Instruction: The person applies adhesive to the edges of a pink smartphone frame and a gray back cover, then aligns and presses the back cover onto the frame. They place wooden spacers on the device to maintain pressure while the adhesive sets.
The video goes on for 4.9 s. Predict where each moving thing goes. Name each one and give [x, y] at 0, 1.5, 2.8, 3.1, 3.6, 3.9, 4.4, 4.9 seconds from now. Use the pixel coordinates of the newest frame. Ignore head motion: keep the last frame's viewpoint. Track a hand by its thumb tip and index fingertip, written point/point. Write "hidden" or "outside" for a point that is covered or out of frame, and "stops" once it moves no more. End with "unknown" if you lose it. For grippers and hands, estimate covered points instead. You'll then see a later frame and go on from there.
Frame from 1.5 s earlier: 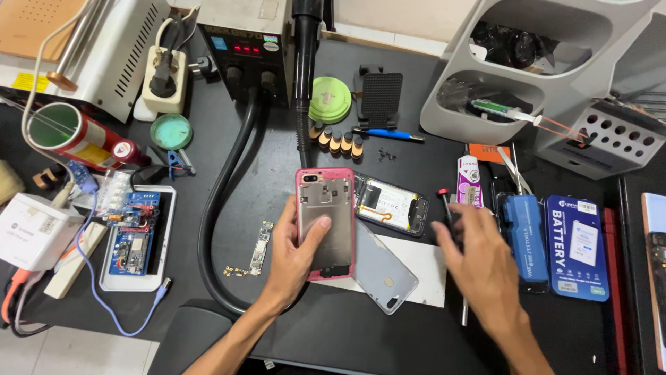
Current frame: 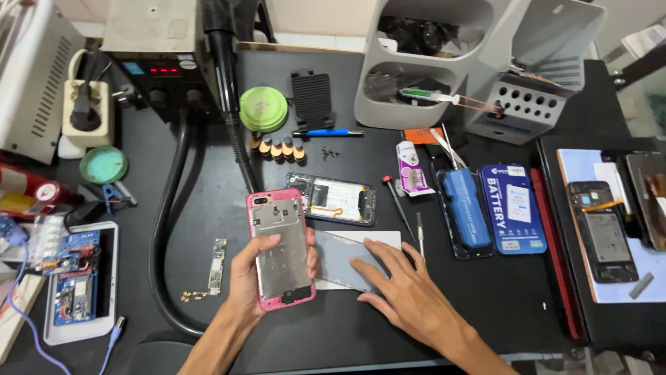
pink smartphone frame: [281, 249] [327, 258] [337, 267] stops
gray phone back cover: [347, 262] [385, 269] stops
white and purple adhesive tube: [412, 170] [411, 162] [375, 214] [377, 210] [372, 207] [373, 211] [367, 207] [367, 212]
small black tube cap: [402, 136] hidden [337, 211] [341, 215] [335, 213] [341, 221] [329, 217] [327, 213]
left hand: [275, 237]/[308, 237] [329, 281]/[331, 268] [362, 233]/[351, 205] [367, 235]/[351, 211] [357, 229]/[339, 212] [356, 236]/[342, 219] [346, 227]/[330, 210] [344, 224]/[334, 209]
right hand: [361, 300]/[354, 262] [456, 166]/[441, 170] [386, 226]/[373, 209] [384, 215]/[376, 202] [377, 212]/[370, 196] [360, 220]/[376, 200] [411, 192]/[368, 197] [386, 219]/[373, 226]

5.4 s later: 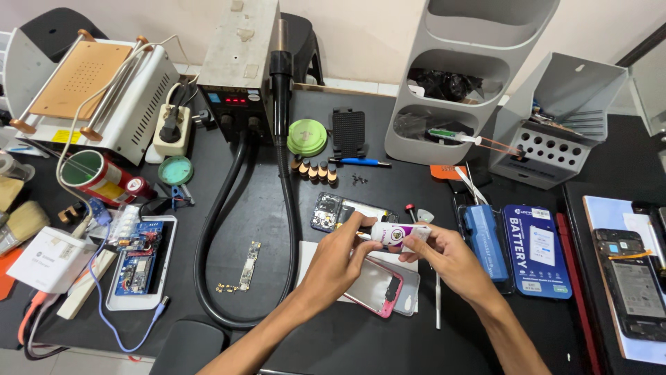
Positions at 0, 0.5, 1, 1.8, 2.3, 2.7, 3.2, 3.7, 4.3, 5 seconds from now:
small black tube cap: [364, 231] [364, 233] [360, 241] [355, 234] [375, 231] [378, 234] [377, 233] [376, 234] [378, 235] [372, 230]
left hand: [377, 242]/[370, 223] [383, 249]/[375, 224] [391, 251]/[382, 232] [385, 244]/[381, 228] [379, 241]/[380, 223] [371, 240]/[375, 230] [372, 239]/[375, 230] [370, 239]/[371, 232] [372, 239]/[375, 232] [372, 229]/[370, 234]
right hand: [408, 240]/[396, 238] [408, 240]/[398, 242] [401, 247]/[397, 247] [416, 241]/[401, 226] [420, 235]/[410, 239] [421, 236]/[405, 242] [419, 236]/[403, 240] [418, 236]/[405, 242] [420, 237]/[410, 243] [417, 233]/[404, 235]

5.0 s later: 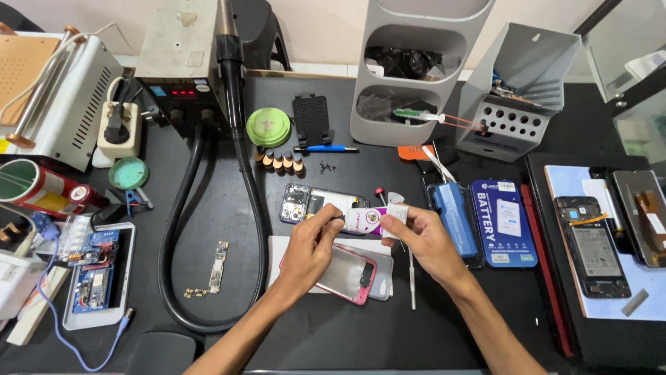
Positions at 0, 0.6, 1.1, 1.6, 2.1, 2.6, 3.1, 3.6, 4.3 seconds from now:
gray phone back cover: [382, 276] [382, 276] [382, 276] [382, 276] [382, 276] [382, 276] [382, 276] [381, 263] [357, 234]
white and purple adhesive tube: [374, 221] [373, 225] [385, 227] [409, 224] [416, 219] [436, 230] [440, 232] [419, 244] [400, 242]
small black tube cap: [338, 220] hidden hidden hidden [343, 190] stops
left hand: [340, 219]/[338, 224] [325, 213]/[318, 250] [352, 219]/[336, 245] [350, 183]/[339, 184] [330, 288]/[346, 250] [334, 282]/[338, 242] [332, 297]/[341, 239] [340, 263]/[344, 241] [351, 264]/[348, 244]
right hand: [385, 220]/[373, 222] [381, 233]/[375, 215] [394, 237]/[388, 221] [416, 236]/[415, 215] [424, 226]/[414, 210] [446, 218]/[431, 215] [457, 209]/[448, 209] [389, 248]/[410, 249] [371, 254]/[388, 247]

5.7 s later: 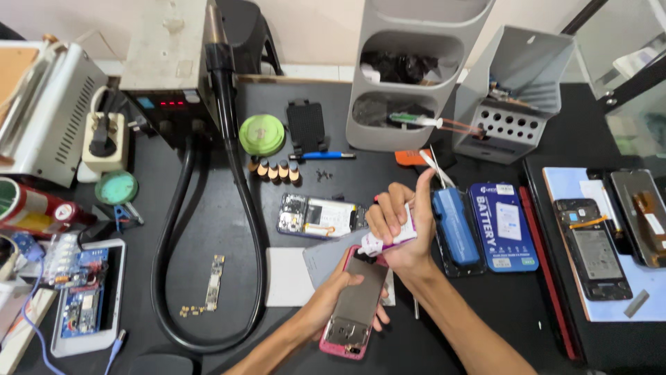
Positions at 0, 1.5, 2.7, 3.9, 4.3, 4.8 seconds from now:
left hand: [360, 276]/[374, 250] [361, 280]/[376, 250] [362, 280]/[377, 255] [358, 280]/[375, 264] [356, 278]/[372, 261] [353, 274]/[371, 249]
right hand: [435, 170]/[409, 219] [423, 173]/[404, 225] [427, 171]/[410, 223] [434, 176]/[418, 229] [436, 177]/[420, 230] [440, 177]/[424, 231]

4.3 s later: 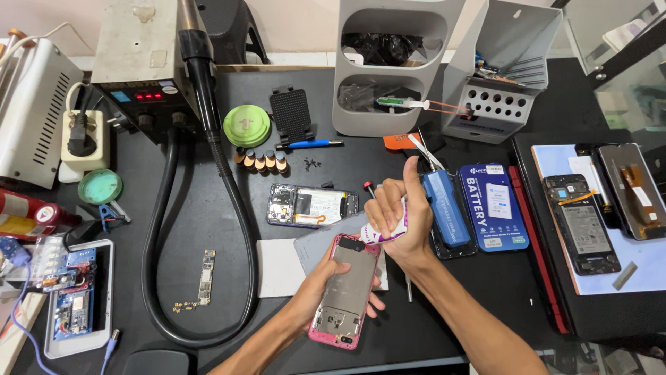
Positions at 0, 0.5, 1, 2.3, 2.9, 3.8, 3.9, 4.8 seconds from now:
white and purple adhesive tube: [386, 226] [388, 225] [391, 226] [398, 230] [396, 235] [400, 240] [400, 240] [398, 246]
left hand: [346, 265]/[363, 248] [343, 261]/[361, 236] [341, 259]/[360, 234] [343, 260]/[360, 256] stops
right hand: [422, 159]/[408, 214] [427, 159]/[412, 214] [430, 160]/[416, 215] [439, 161]/[424, 219] [437, 166]/[422, 224] [442, 171]/[427, 230] [442, 171]/[427, 231] [443, 178]/[427, 236]

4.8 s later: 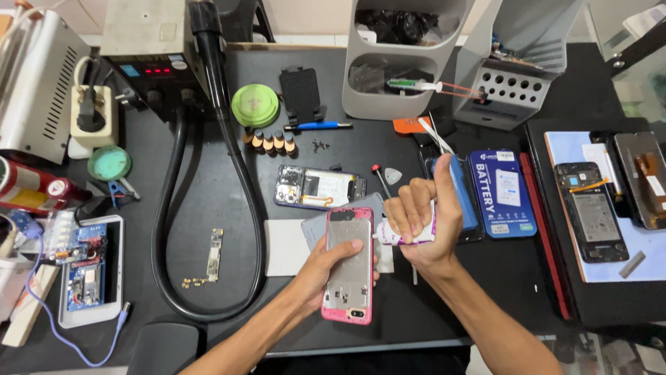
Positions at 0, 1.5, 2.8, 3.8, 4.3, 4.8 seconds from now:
pink smartphone frame: [349, 266] [344, 252] [338, 240] [332, 234] stops
white and purple adhesive tube: [407, 229] [401, 244] [400, 258] [404, 269] [401, 274] [394, 276]
left hand: [359, 243]/[367, 238] [351, 229]/[359, 223] [342, 216]/[349, 209] [333, 209]/[342, 203] stops
right hand: [455, 160]/[437, 220] [450, 170]/[433, 232] [449, 183]/[435, 249] [449, 192]/[436, 260] [443, 198]/[433, 265] [434, 198]/[425, 266]

